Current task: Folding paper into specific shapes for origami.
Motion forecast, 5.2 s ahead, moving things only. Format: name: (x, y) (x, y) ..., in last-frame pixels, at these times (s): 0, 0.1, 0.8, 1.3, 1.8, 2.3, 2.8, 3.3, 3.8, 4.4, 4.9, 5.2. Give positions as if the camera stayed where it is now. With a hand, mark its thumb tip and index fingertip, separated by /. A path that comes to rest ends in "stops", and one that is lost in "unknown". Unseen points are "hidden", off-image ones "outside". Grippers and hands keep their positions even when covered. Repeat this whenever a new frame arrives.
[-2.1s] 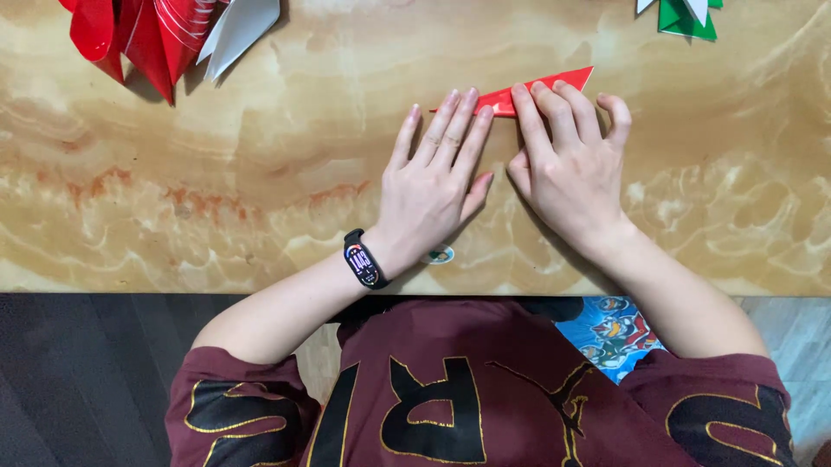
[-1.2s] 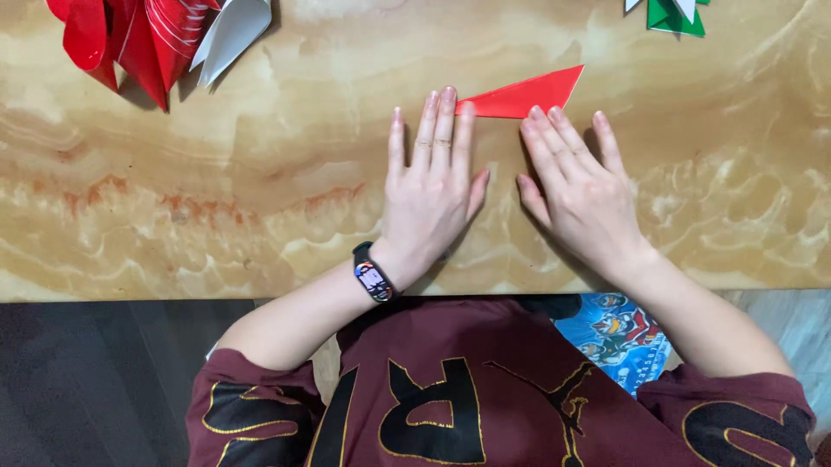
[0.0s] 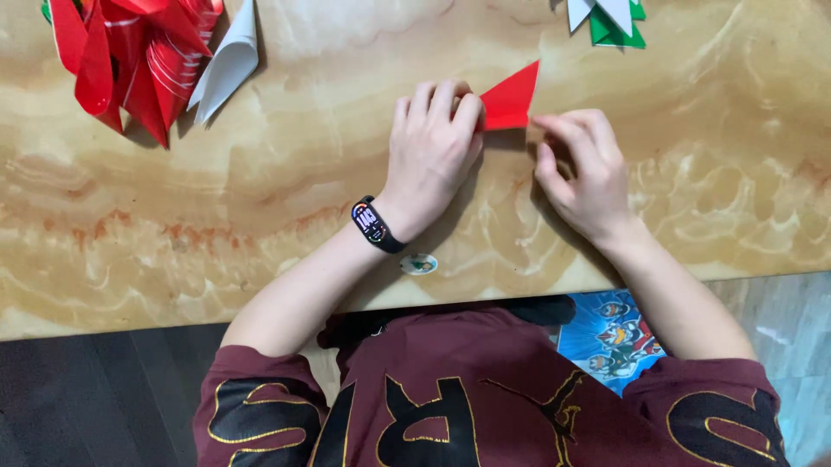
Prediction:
red folded paper petal: (504, 101) (509, 98) (499, 75) (454, 131) (451, 135) (455, 134) (455, 137) (456, 139) (457, 132) (446, 135) (458, 119) (460, 100)
left hand: (479, 128)/(475, 108) (485, 122)/(483, 102) (472, 90)/(494, 69) (484, 196)/(475, 156) (463, 168)/(454, 170) (459, 155)/(450, 157) (456, 160)/(448, 161) (455, 159)/(448, 162) (463, 169)/(460, 155) (449, 215)/(453, 171) (447, 113)/(456, 71) (446, 86)/(445, 56)
right hand: (540, 149)/(536, 116) (542, 140)/(548, 94) (521, 110)/(510, 67) (495, 167)/(485, 158) (506, 170)/(494, 157) (502, 180)/(482, 152) (503, 189)/(481, 156) (503, 188)/(481, 156) (500, 183)/(482, 153) (498, 180)/(487, 145) (493, 155)/(484, 123) (517, 119)/(512, 83)

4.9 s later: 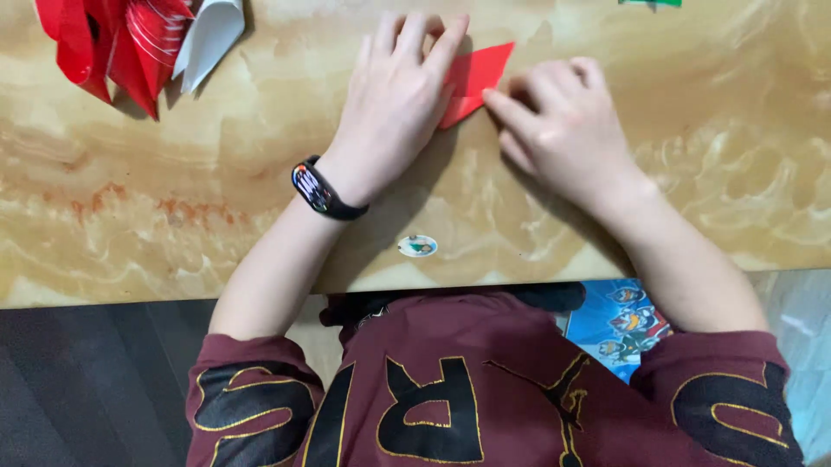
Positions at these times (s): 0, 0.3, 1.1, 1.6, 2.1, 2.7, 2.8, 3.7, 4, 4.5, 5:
red folded paper petal: (465, 80) (467, 58) outside outside outside outside outside hidden outside outside outside
left hand: (452, 73)/(462, 24) (451, 42)/(449, 6) outside outside outside outside outside outside outside outside outside
right hand: (504, 122)/(493, 85) (532, 79)/(526, 36) outside outside outside outside outside outside outside outside outside

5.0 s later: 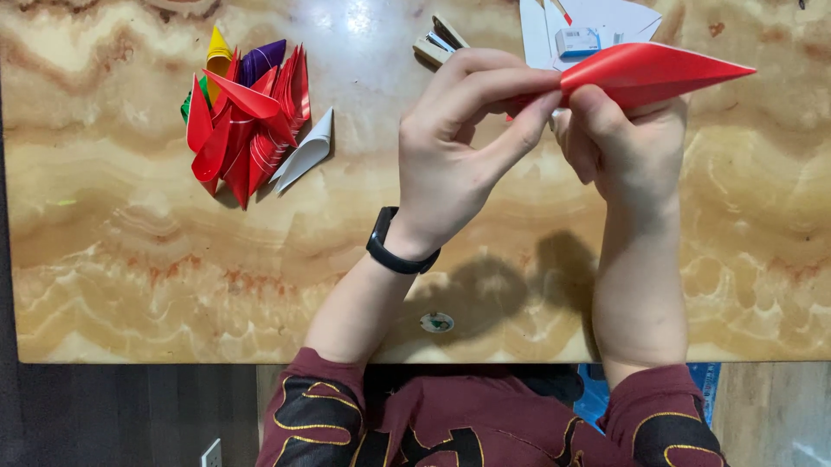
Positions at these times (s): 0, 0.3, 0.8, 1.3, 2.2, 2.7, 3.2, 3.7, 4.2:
red folded paper petal: (630, 74) (522, 21) (448, 20) (488, 25) (565, 72) (529, 35) (424, 25) (512, 51) (468, 75)
cream stapler: (439, 44) (439, 44) (466, 58) (517, 88) (546, 108) (562, 97) (449, 136) stops
left hand: (548, 113)/(551, 83) (458, 56)/(450, 29) (388, 41)/(384, 15) (421, 55)/(415, 29) (501, 131)/(484, 71) (462, 90)/(456, 39) (418, 56)/(403, 15) (471, 93)/(479, 48) (448, 83)/(443, 98)
right hand: (585, 97)/(578, 92) (548, 81)/(530, 34) (476, 80)/(482, 49) (534, 124)/(529, 47) (535, 128)/(547, 69) (575, 120)/(550, 54) (474, 130)/(458, 75) (478, 122)/(472, 98) (424, 166)/(447, 160)

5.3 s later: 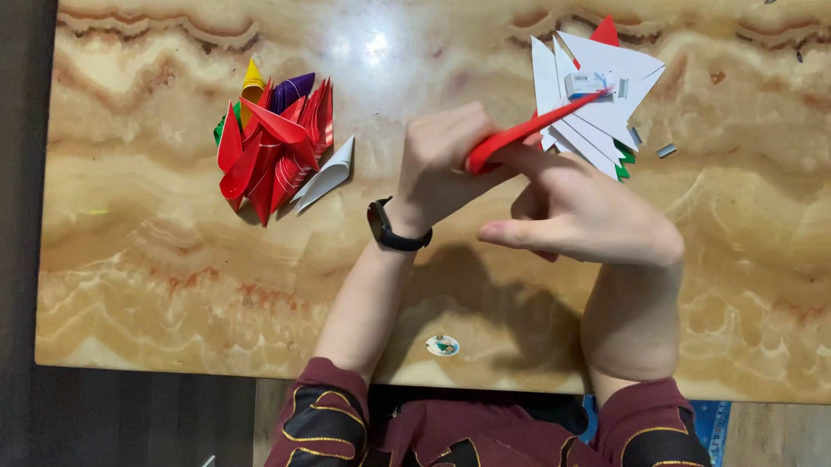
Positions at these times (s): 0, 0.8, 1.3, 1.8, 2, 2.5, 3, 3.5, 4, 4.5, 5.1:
red folded paper petal: (517, 134) (526, 135) (491, 127) (511, 128) (441, 93) (540, 118) (236, 144) (207, 149) (225, 140) stops
left hand: (520, 150)/(501, 145) (510, 113)/(486, 143) (506, 147)/(474, 149) (505, 123)/(484, 136) (478, 100)/(472, 84) (529, 172)/(511, 120) (277, 162)/(270, 146) (204, 154)/(209, 149) (188, 174)/(181, 153) (535, 271)/(525, 267) (527, 259)/(518, 256)
right hand: (488, 235)/(480, 183) (465, 225)/(485, 189) (481, 209)/(477, 157) (485, 213)/(487, 155) (522, 169)/(513, 135) (603, 76)/(584, 94) (554, 98)/(543, 63) (505, 142)/(494, 100) (496, 260)/(485, 256) (669, 384)/(657, 379) (591, 138)/(598, 120)

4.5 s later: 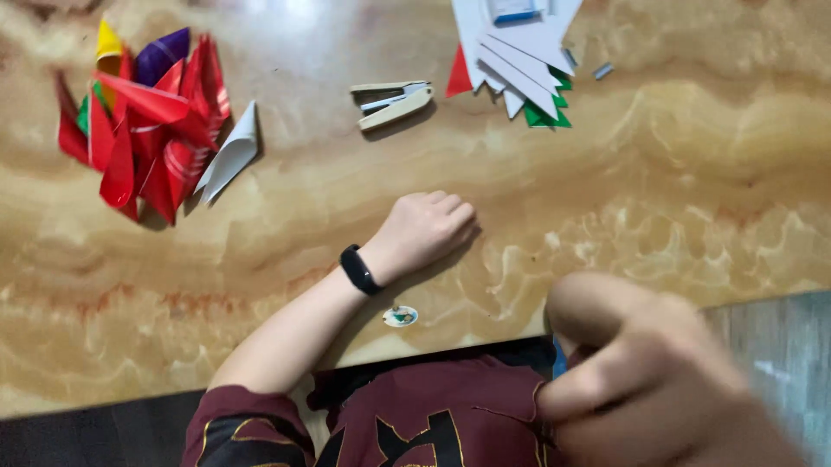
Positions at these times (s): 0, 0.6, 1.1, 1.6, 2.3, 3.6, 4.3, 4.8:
white and red paper triangle: hidden (490, 55) (499, 57) (505, 23) (496, 124) (456, 131) (392, 90) (325, 60)
white paper triangle: hidden hidden hidden hidden hidden (494, 112) (493, 73) (495, 75)
left hand: (471, 225)/(459, 223) (461, 213)/(450, 213) (462, 215)/(450, 216) (422, 136)/(421, 133) (441, 109)/(467, 80) (419, 102)/(430, 84) (349, 71)/(357, 47) (256, 51)/(277, 25)
right hand: (613, 320)/(601, 320) (507, 59)/(511, 35) (513, 58)/(512, 33) (546, 3)/outside (515, 70)/(510, 73) (509, 68)/(493, 60) (534, 49)/(534, 7) (501, 29)/outside

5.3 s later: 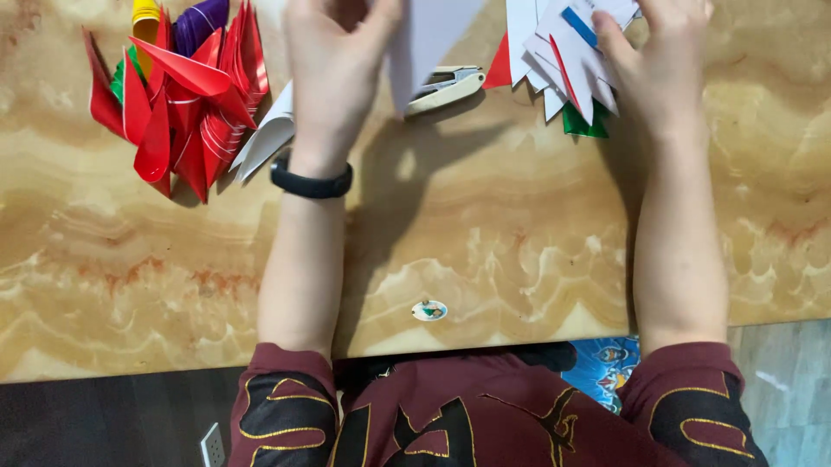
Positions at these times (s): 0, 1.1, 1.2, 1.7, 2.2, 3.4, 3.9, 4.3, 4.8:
white and red paper triangle: (431, 32) (504, 52) (503, 51) (500, 22) (459, 50) (465, 186) (464, 189) (467, 194) (462, 196)
white paper triangle: (574, 58) (573, 82) (573, 82) (573, 82) (573, 82) hidden hidden hidden hidden
left hand: outside (460, 57)/(483, 24) (472, 65)/(483, 19) (477, 71)/(465, 4) (524, 118)/(498, 33) (433, 203)/(441, 188) (415, 213)/(407, 189) (446, 245)/(435, 198) (442, 243)/(431, 205)
right hand: (597, 21)/outside (596, 16)/(597, 25) (598, 16)/(598, 22) (563, 58)/(560, 17) (508, 91)/(523, 82) (463, 246)/(453, 208) (459, 262)/(460, 211) (473, 249)/(463, 218) (479, 242)/(467, 224)

